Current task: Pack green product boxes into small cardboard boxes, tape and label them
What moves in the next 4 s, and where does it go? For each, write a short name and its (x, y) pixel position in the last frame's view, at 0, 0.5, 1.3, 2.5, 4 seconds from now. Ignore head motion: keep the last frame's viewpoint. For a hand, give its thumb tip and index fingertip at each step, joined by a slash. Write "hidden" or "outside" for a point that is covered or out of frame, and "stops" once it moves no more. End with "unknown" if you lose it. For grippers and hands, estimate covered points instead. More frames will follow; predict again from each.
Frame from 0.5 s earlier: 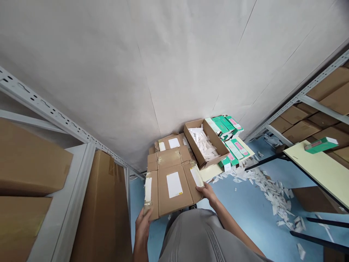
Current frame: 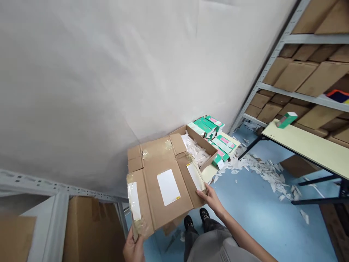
small cardboard box with white labels: (164, 183) (223, 164) (335, 163) outside (342, 138)
right hand: (198, 190)/(195, 183) (266, 188)/(256, 180) outside outside outside

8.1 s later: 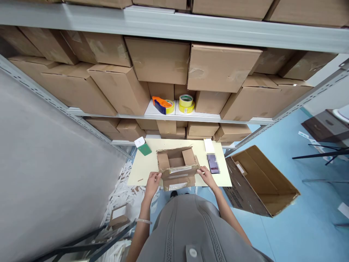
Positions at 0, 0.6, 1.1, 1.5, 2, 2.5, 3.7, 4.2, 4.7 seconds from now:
left hand: (160, 174)/(161, 177) (160, 171)/(158, 173) (159, 172)/(158, 171) (158, 173)/(158, 172) (161, 167)/(162, 164) (176, 165)/(173, 156) (177, 166)/(177, 157) stops
right hand: (198, 171)/(197, 172) (196, 166)/(197, 165) (185, 149)/(183, 141) (185, 163)/(182, 156) (189, 165)/(186, 156) (189, 166)/(187, 157) (186, 164)/(188, 156) (161, 111)/(162, 105) (162, 117)/(162, 113)

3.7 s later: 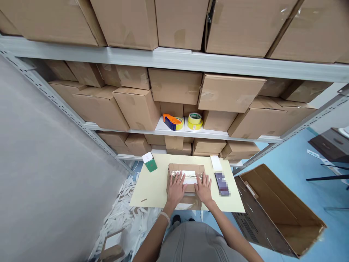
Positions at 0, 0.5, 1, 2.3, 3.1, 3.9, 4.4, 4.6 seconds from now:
orange and blue tape dispenser: (173, 122) (172, 122) (171, 126) (201, 172) (197, 173) (198, 173) (204, 173) (203, 173)
left hand: (186, 185)/(186, 175) (185, 185)/(185, 175) (184, 184)/(185, 175) (191, 168)/(193, 169) (187, 171)/(186, 170) (177, 171)/(172, 174) (167, 174)/(161, 180) (170, 176)/(165, 183)
right hand: (195, 183)/(197, 174) (173, 128)/(173, 122) (174, 133)/(174, 130) (208, 166)/(206, 172) (204, 167)/(206, 175) (205, 168)/(207, 176) (208, 166)/(210, 174) (207, 167)/(209, 175)

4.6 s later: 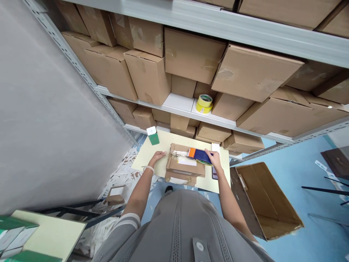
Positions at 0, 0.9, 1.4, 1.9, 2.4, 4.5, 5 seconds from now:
orange and blue tape dispenser: (200, 156) (196, 157) (198, 157) (209, 157) (230, 164) (231, 159) (184, 102)
left hand: (169, 152)/(164, 156) (167, 155)/(165, 150) (191, 173)/(182, 154) (188, 170)/(179, 152) stops
right hand: (206, 150)/(206, 158) (200, 151)/(201, 158) (204, 150)/(205, 159) (213, 149)/(217, 159) (235, 155)/(240, 165) (239, 152)/(235, 159) (182, 104)/(186, 104)

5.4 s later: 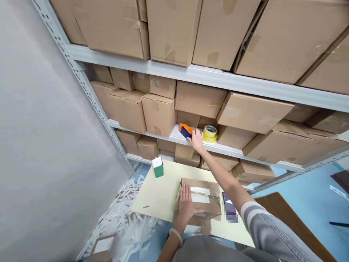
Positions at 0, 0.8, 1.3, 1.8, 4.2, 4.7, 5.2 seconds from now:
small cardboard box with white labels: (199, 202) (199, 201) (200, 201) (209, 177) hidden hidden hidden
left hand: (200, 208)/(189, 186) (182, 187)/(183, 190) (182, 186)/(184, 191) (172, 178)/(181, 176) unknown
right hand: (188, 136)/(191, 131) (220, 191)/(215, 194) (223, 190)/(216, 192) (250, 189)/(236, 185) unknown

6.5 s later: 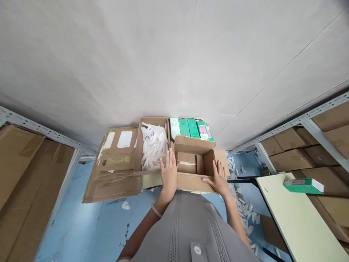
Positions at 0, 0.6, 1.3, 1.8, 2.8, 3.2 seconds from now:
small white packet: hidden hidden hidden hidden (198, 146) (195, 162)
left hand: (173, 165)/(174, 152) (182, 171)/(172, 157) (165, 150)/(162, 145) unknown

